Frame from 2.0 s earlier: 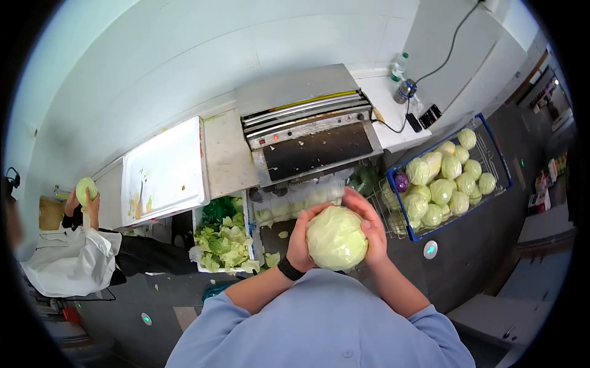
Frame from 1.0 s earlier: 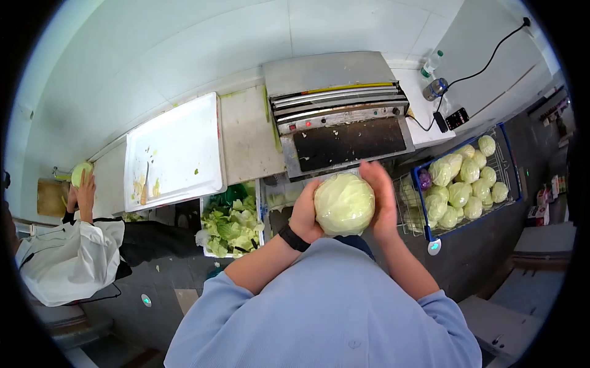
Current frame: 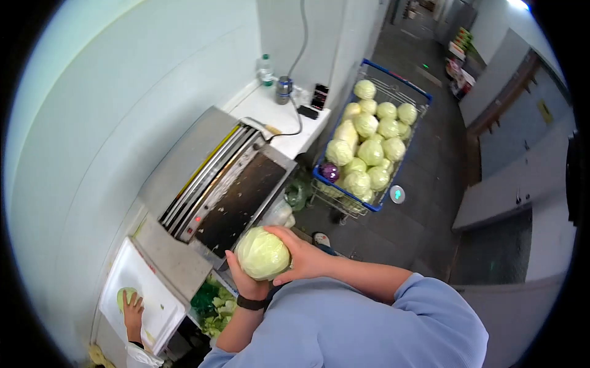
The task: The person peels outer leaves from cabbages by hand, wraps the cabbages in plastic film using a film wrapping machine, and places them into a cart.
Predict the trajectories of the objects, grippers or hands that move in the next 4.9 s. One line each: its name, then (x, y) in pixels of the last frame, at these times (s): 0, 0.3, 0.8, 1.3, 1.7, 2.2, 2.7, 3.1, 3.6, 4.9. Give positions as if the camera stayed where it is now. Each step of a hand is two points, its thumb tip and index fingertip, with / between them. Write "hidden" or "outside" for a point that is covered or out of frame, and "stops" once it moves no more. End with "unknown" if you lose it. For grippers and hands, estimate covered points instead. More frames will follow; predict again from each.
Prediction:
film-wrapped pale green cabbage: (263, 253) (295, 233) (376, 120) (377, 98) (371, 104) hidden hidden hidden hidden hidden
unwrapped green cabbage: (126, 299) (126, 299) (126, 299) (126, 299) (126, 299) (126, 299) (126, 299) (86, 277) (108, 272) (228, 190)
left hand: (228, 252)/(253, 237) (263, 225)/(282, 216) (315, 174)/(319, 175) (326, 167)/(324, 169) (332, 162)/(331, 164) (235, 206)/(234, 202) (131, 286)/(144, 295) (131, 271)/(133, 287) (131, 284)/(136, 258) (217, 213)/(209, 194)
right hand: (278, 283)/(267, 226) (304, 258)/(301, 205) (372, 133)/(386, 112) (374, 105)/(385, 93) (370, 113)/(381, 98) (310, 142)/(305, 133) (239, 234)/(231, 229) (218, 250)/(210, 245) (202, 238)/(197, 234) (245, 165)/(227, 179)

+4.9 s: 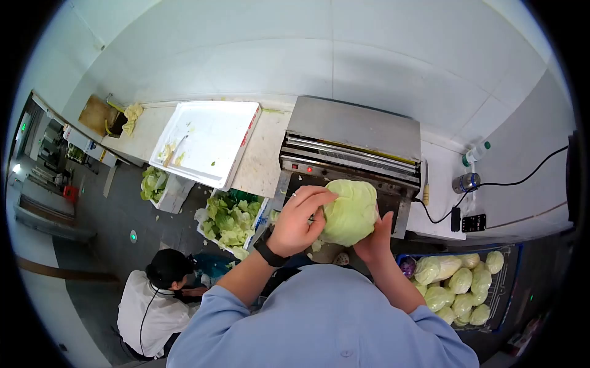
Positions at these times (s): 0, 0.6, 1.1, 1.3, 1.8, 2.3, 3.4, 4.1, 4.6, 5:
unwrapped green cabbage: (348, 212) (341, 218) (352, 224) (357, 222) (366, 202) (351, 199) (355, 196) (314, 194) (302, 202) (333, 208)
torn pale green cabbage leaf: hidden hidden hidden hidden (316, 251) (239, 198) hidden hidden hidden hidden
left hand: (320, 213)/(334, 198) (325, 217)/(333, 203) (333, 225)/(337, 221) (334, 226)/(344, 220) (303, 254)/(310, 251) (230, 197)/(229, 193) (308, 232)/(310, 231) (201, 203)/(195, 197) (280, 193)/(290, 181) (307, 197)/(315, 191)
right hand: (381, 211)/(359, 193) (351, 223)/(357, 201) (365, 234)/(368, 208) (365, 234)/(376, 206) (396, 209)/(375, 191) (376, 202)/(358, 190) (380, 202)/(361, 188) (342, 184)/(315, 180) (332, 196)/(314, 187) (367, 206)/(343, 192)

